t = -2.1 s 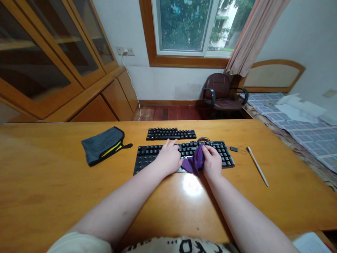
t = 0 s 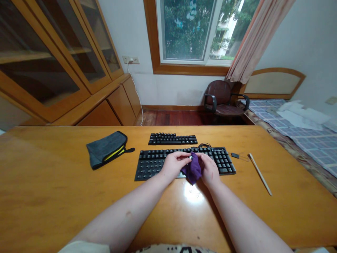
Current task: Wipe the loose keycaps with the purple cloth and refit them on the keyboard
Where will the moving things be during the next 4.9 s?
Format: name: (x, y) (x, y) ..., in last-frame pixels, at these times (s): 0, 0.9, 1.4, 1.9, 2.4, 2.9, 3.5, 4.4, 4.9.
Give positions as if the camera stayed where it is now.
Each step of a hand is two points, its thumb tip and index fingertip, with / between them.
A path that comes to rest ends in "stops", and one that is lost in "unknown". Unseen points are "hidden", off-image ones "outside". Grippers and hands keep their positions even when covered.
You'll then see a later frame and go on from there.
purple cloth: (193, 169) (191, 167) (191, 166) (189, 167) (192, 166) (192, 166) (193, 166) (196, 161) (196, 161)
left hand: (191, 161)/(191, 155) (191, 160)/(191, 155) (190, 159)/(192, 154) (189, 159)/(190, 155) (191, 162)/(192, 156) (191, 162)/(192, 157) (190, 160)/(193, 155) (176, 160)/(179, 159) (176, 159)/(178, 160)
right hand: (200, 155)/(194, 155) (195, 159)/(192, 158) (195, 159)/(194, 158) (193, 161)/(191, 157) (196, 159)/(194, 158) (194, 160)/(193, 157) (196, 157)/(193, 157) (205, 152)/(202, 152) (204, 152)/(201, 152)

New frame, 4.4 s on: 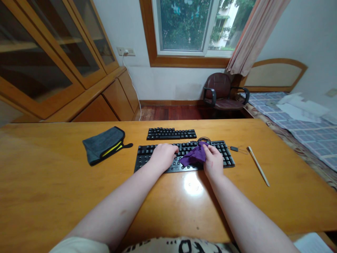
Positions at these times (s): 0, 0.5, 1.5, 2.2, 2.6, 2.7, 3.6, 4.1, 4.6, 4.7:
purple cloth: (195, 155) (195, 155) (194, 156) (194, 156) (195, 156) (195, 155) (193, 157) (193, 156) (187, 160) (187, 160)
left hand: (174, 155)/(178, 153) (175, 154)/(176, 154) (174, 153)/(175, 153) (173, 154)/(176, 157) (177, 157)/(178, 159) (178, 160)/(179, 158) (176, 129)/(173, 127) (184, 127)/(185, 126) (180, 154)/(178, 151) (182, 156)/(180, 154)
right hand: (204, 146)/(201, 146) (203, 146)/(200, 146) (203, 146)/(200, 146) (203, 146)/(199, 146) (202, 146)/(199, 146) (202, 146)/(199, 146) (201, 147)/(198, 147) (200, 147)/(197, 147) (190, 156)/(190, 149) (189, 156)/(189, 150)

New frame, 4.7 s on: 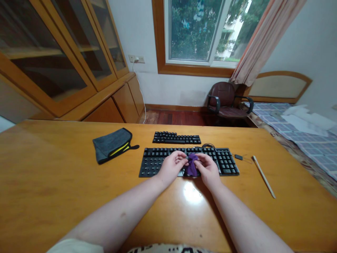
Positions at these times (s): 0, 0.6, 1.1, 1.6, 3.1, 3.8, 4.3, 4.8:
left hand: (187, 160)/(186, 158) (189, 165)/(189, 165) (192, 168)/(190, 161) (190, 164)/(193, 157) (188, 165)/(191, 161) (188, 162)/(191, 157) (189, 163)/(190, 155) (176, 153)/(180, 150)
right hand: (195, 161)/(195, 155) (191, 167)/(190, 165) (195, 163)/(193, 165) (195, 163)/(194, 164) unknown

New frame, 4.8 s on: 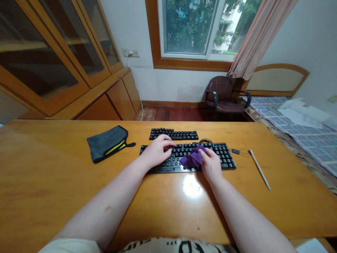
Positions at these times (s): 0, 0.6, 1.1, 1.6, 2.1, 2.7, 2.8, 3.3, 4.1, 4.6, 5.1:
purple cloth: (193, 158) (193, 158) (193, 159) (193, 159) (193, 159) (193, 160) (193, 160) (192, 159) (192, 157) (189, 166) (192, 161)
black keycap: hidden hidden hidden hidden hidden hidden hidden hidden (188, 149) (187, 159) (187, 157)
left hand: (172, 149)/(177, 146) (170, 145)/(172, 141) (173, 156)/(174, 152) (173, 156)/(175, 157) (175, 161)/(177, 162) (168, 129)/(168, 129) (170, 128)/(170, 128) (175, 129)/(172, 128) (189, 153)/(190, 147) (185, 160)/(186, 158) (186, 160)/(187, 153)
right hand: (200, 150)/(198, 149) (199, 150)/(197, 150) (199, 150)/(197, 150) (199, 150)/(197, 150) (199, 151)/(196, 150) (198, 151)/(196, 151) (198, 151)/(196, 151) (198, 151)/(196, 151) (196, 152)/(193, 148) (188, 162)/(186, 160) (193, 155)/(190, 155)

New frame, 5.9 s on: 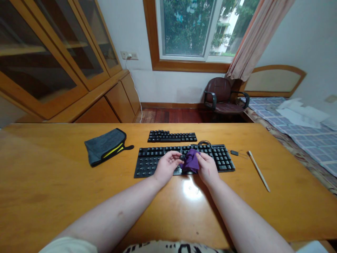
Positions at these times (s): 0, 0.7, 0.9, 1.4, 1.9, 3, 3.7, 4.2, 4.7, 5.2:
purple cloth: (191, 161) (188, 168) (190, 169) (191, 167) (190, 163) stops
left hand: (182, 160)/(181, 156) (183, 166)/(185, 165) (184, 165)/(184, 163) (185, 164)/(184, 158) (170, 148)/(167, 143) (168, 155)/(167, 153) (168, 157)/(169, 154) (169, 158)/(170, 160) (170, 163)/(168, 164) (166, 130)/(166, 130)
right hand: (195, 154)/(190, 155) (184, 165)/(186, 164) (186, 163)/(188, 164) (187, 161)/(188, 162) (192, 157)/(192, 156) stops

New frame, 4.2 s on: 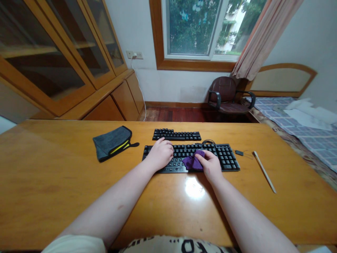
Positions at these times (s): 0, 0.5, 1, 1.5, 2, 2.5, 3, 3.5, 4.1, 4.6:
purple cloth: (194, 161) (194, 161) (193, 162) (193, 161) (193, 161) (188, 165) (185, 171) (186, 170) (189, 166) (189, 165)
black keycap: hidden hidden hidden hidden hidden (182, 159) (186, 165) stops
left hand: (173, 156)/(174, 158) (174, 160)/(173, 162) (171, 129)/(170, 129) (175, 130)/(174, 130) (186, 139)/(185, 136) (183, 163)/(182, 156) (186, 167)/(186, 164) (184, 165)/(185, 162) (184, 164)/(188, 161) (184, 166)/(187, 159)
right hand: (196, 155)/(196, 155) (196, 155)/(196, 154) (195, 156)/(195, 156) (195, 155)/(195, 156) (196, 154)/(195, 155) (190, 162)/(187, 161) (188, 167)/(186, 166) (188, 164)/(188, 165) (192, 159)/(190, 163) (190, 159)/(188, 159)

